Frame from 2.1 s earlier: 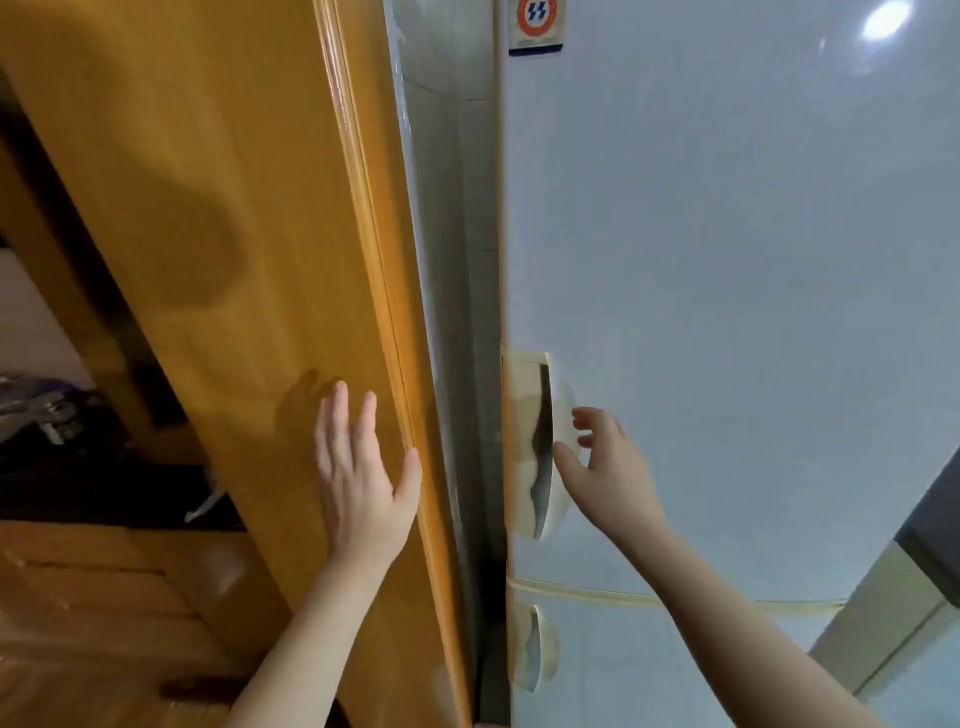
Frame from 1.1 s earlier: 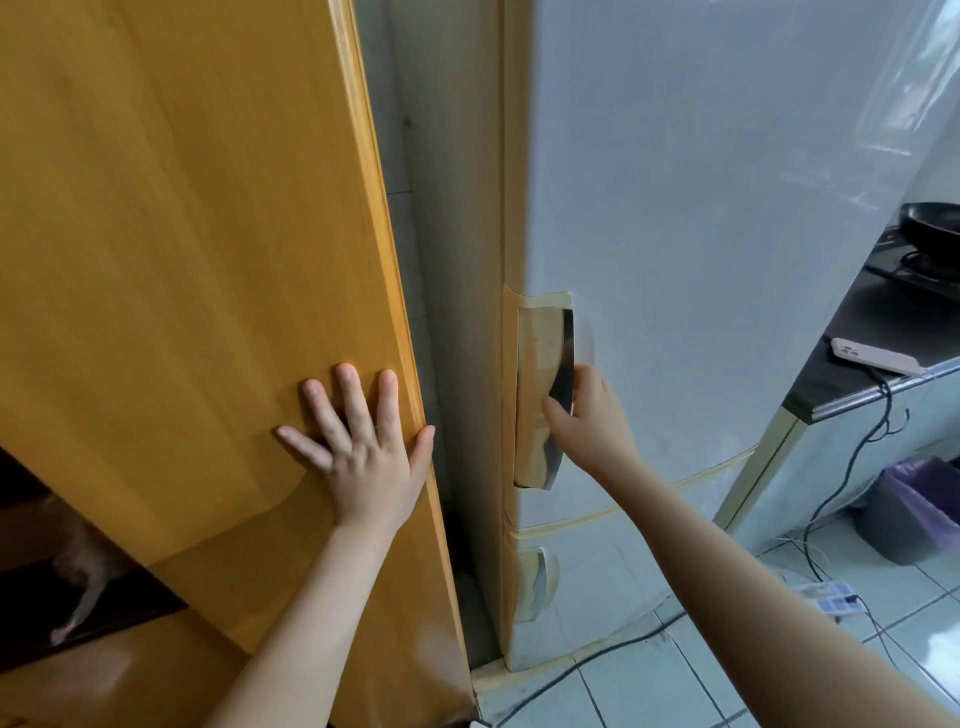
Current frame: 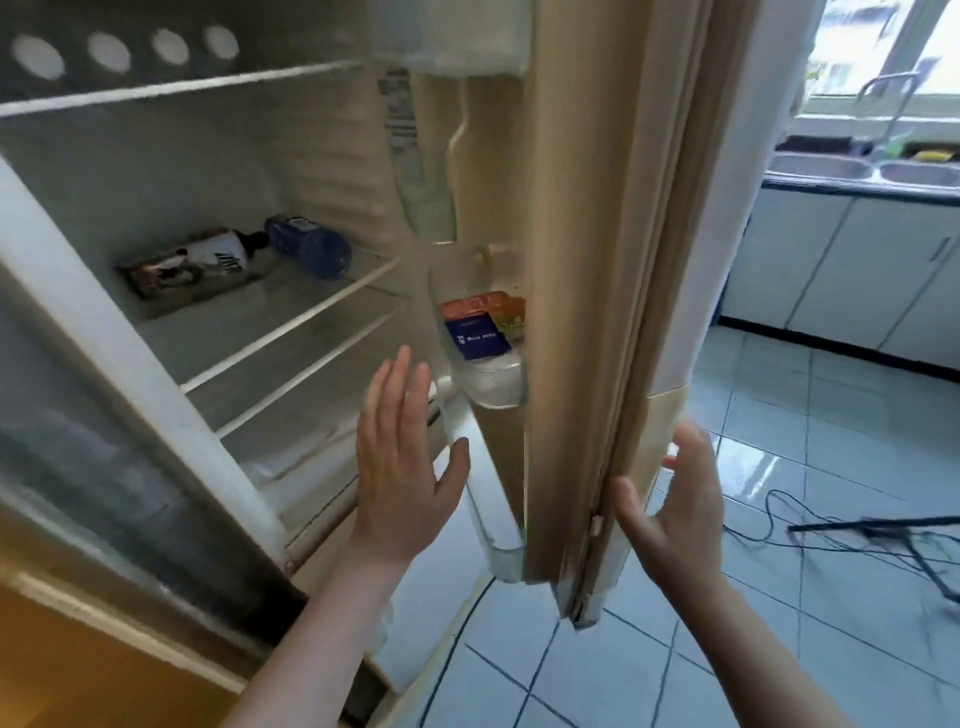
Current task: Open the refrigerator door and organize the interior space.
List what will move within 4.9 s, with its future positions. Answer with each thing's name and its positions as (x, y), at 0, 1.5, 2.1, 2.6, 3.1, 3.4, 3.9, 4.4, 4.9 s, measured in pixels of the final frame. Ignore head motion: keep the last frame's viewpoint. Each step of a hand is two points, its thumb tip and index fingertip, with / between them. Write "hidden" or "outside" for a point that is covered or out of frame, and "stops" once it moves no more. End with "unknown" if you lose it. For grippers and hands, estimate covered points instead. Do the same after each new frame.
white upper refrigerator door: (615, 285) (711, 88) (711, 88) (711, 88) (711, 88) (711, 88) hidden hidden hidden
iced tea bottle with black cap: (192, 264) (192, 264) (192, 264) (192, 264) (192, 264) (192, 264) (196, 259) (205, 273) (217, 290)
left hand: (462, 430)/(419, 360) (574, 223)/(575, 160) (577, 215)/(579, 164) (578, 194)/(579, 156) (388, 297)/(381, 285) (293, 291)/(287, 282) (223, 260)/(194, 242) (223, 261)/(181, 243) (238, 291)/(205, 255)
right hand: (619, 469)/(648, 416) (719, 224)/(731, 190) (665, 206)/(677, 160) (657, 195)/(683, 152) (508, 268)/(496, 251) (394, 251)/(382, 235) (291, 241)/(297, 215) (302, 241)/(306, 217) (305, 248)/(302, 219)

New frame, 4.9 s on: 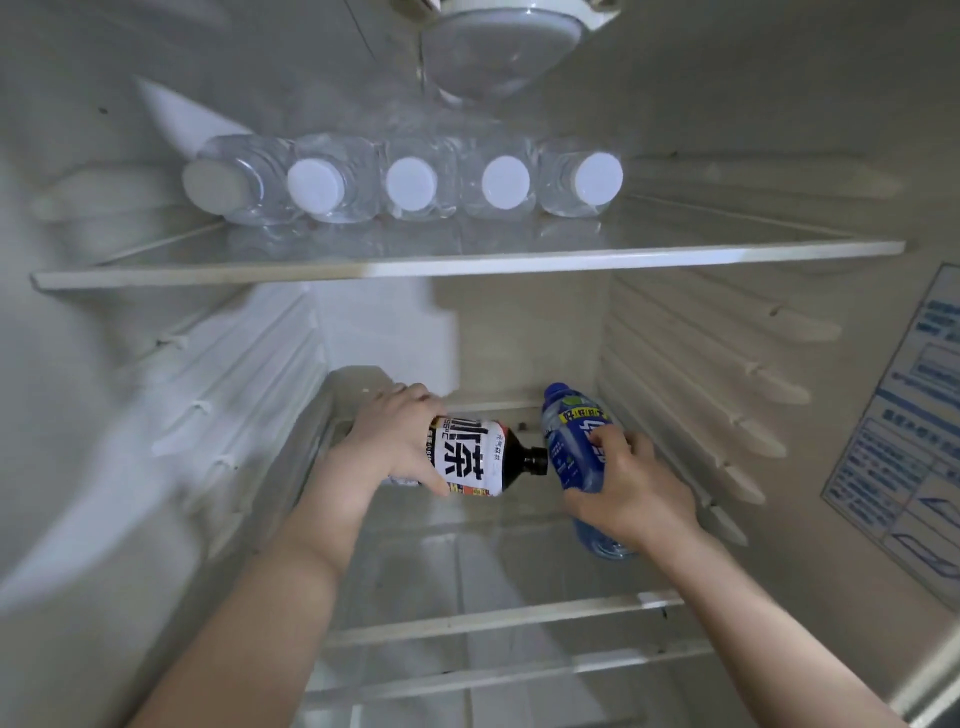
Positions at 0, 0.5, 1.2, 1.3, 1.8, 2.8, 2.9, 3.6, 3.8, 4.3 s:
iced tea bottle with black cap: (447, 453) (425, 441) (361, 400) (363, 398) (363, 395) (349, 380) (347, 375) (340, 359) stops
blue sports drink bottle: (590, 468) (596, 466) (586, 466) (578, 467) (553, 418) (581, 379) (580, 374) (583, 348) stops
left hand: (447, 492)/(450, 417) (440, 470)/(419, 408) (408, 422)/(354, 413) (408, 428)/(351, 410) (402, 448)/(342, 408) (374, 431)/(318, 407) (372, 426)/(315, 404) (365, 402)/(316, 388) (369, 407)/(320, 394) (371, 407)/(326, 399)
right hand: (564, 487)/(592, 431) (570, 490)/(613, 433) (538, 480)/(569, 444) (532, 479)/(561, 445) (516, 471)/(577, 408) (543, 448)/(605, 420) (541, 444)/(603, 417) (552, 409)/(609, 390) (554, 406)/(611, 384) (563, 430)/(601, 409)

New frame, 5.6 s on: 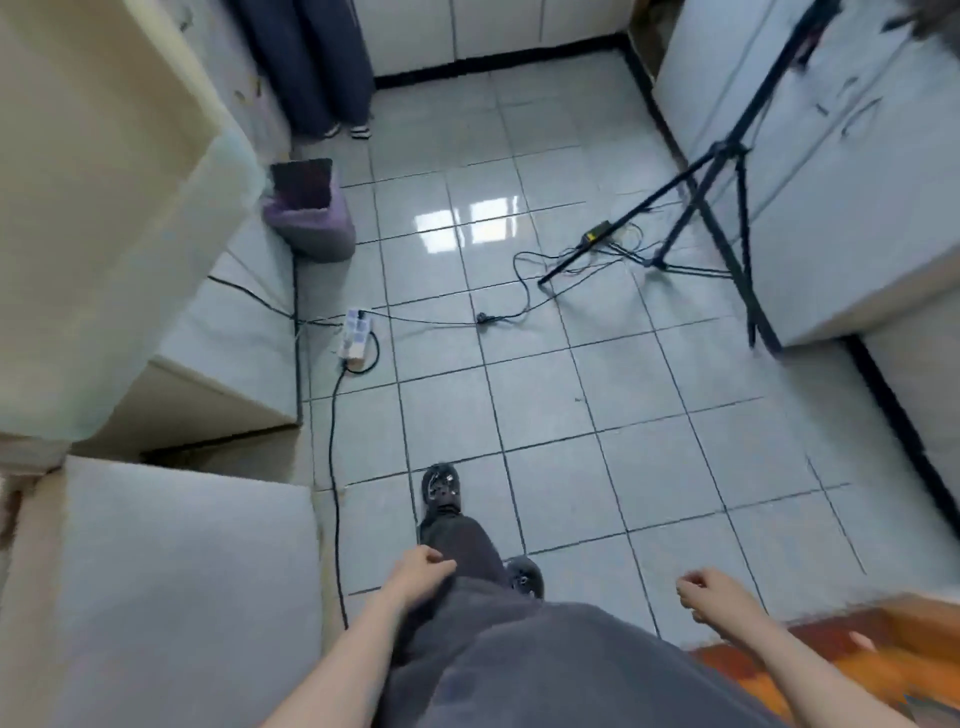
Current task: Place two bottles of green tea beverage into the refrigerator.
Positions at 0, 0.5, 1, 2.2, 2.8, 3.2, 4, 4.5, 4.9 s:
green tea bottle with yellow-green cap: hidden hidden outside outside outside outside outside (886, 348) (694, 426)
green tea bottle with green cap and pale label: hidden hidden outside outside outside outside outside outside (762, 300)
left hand: (455, 566)/(444, 561) (644, 421)/(627, 424) (839, 327)/(817, 324) outside outside outside outside outside (797, 366)/(758, 375)
right hand: (677, 594)/(685, 606) (823, 590)/(818, 594) outside/(958, 578) outside outside outside outside outside (870, 204)/(830, 217)

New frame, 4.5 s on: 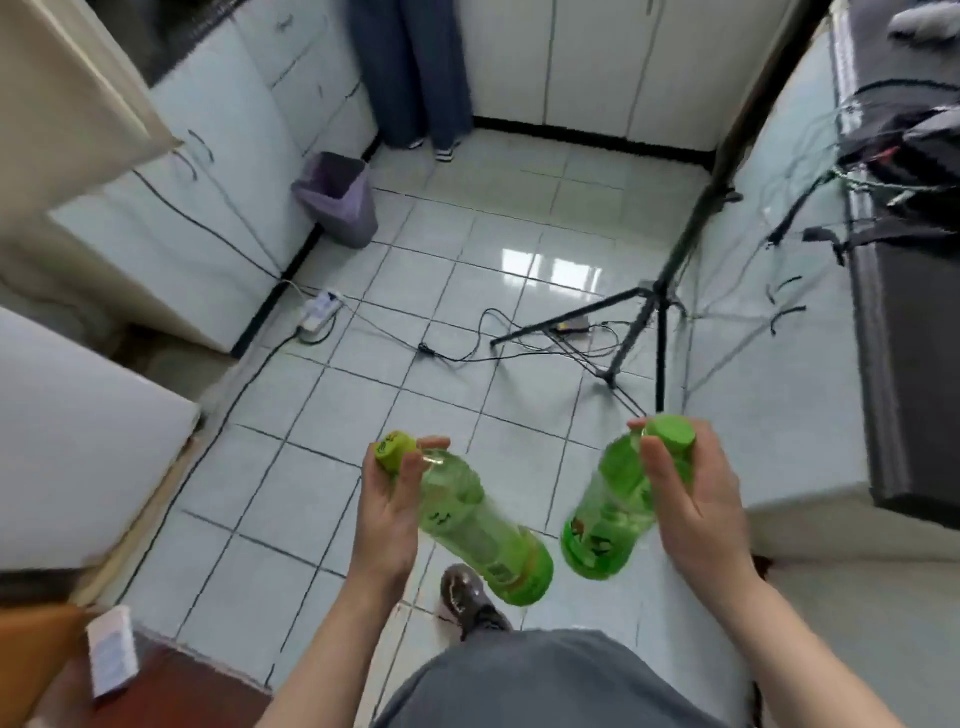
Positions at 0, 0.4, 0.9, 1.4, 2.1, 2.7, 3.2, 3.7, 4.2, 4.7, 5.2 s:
green tea bottle with yellow-green cap: (468, 521) (210, 479) outside outside outside outside outside outside outside outside outside
green tea bottle with green cap and pale label: (619, 501) (326, 404) (34, 318) outside outside outside outside outside outside outside outside
left hand: (422, 446)/(428, 440) (75, 425)/(100, 426) outside outside outside outside outside outside outside outside outside
right hand: (649, 435)/(635, 425) (263, 338)/(269, 338) outside outside outside outside outside outside outside outside outside

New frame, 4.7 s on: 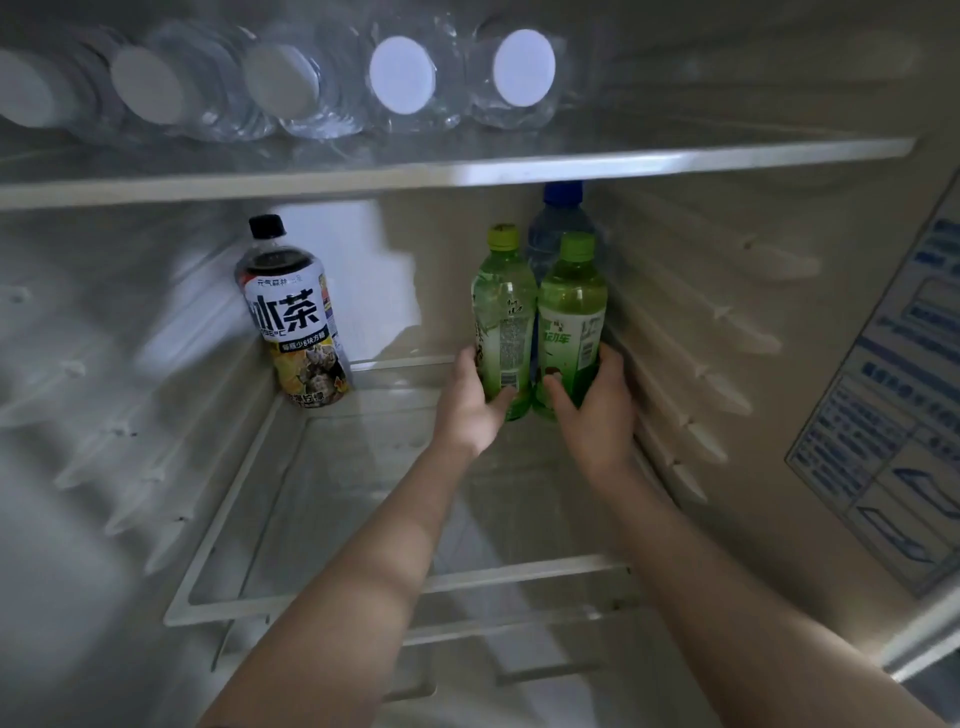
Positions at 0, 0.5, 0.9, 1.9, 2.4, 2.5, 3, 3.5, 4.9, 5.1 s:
left hand: (515, 387)/(484, 346) (487, 387)/(461, 349) outside outside unknown
right hand: (550, 377)/(586, 344) (571, 410)/(596, 383) outside unknown

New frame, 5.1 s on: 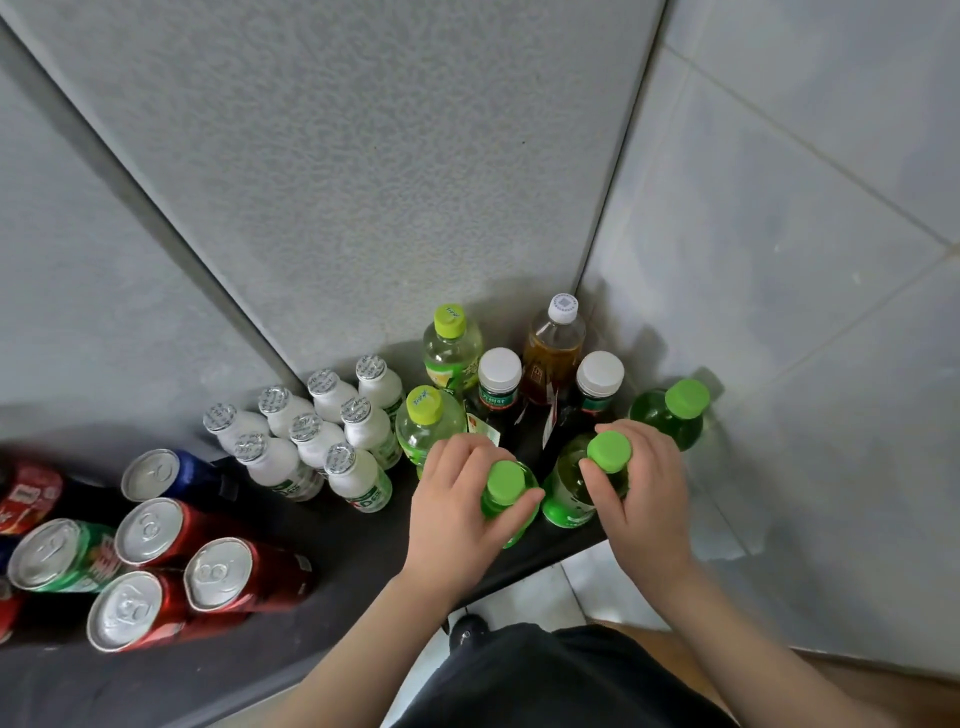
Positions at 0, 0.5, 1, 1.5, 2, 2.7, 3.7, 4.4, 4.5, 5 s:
bright green tea bottle with green cap: (509, 498) (509, 512) (439, 685) outside outside hidden hidden hidden hidden hidden
amber green tea bottle with green cap: (585, 479) (585, 483) (540, 557) outside outside hidden hidden hidden hidden hidden
left hand: (536, 479)/(506, 459) (518, 513)/(505, 477) (383, 694)/(392, 667) outside unknown
right hand: (586, 454)/(593, 432) (585, 466)/(586, 432) (555, 552)/(533, 524) outside unknown

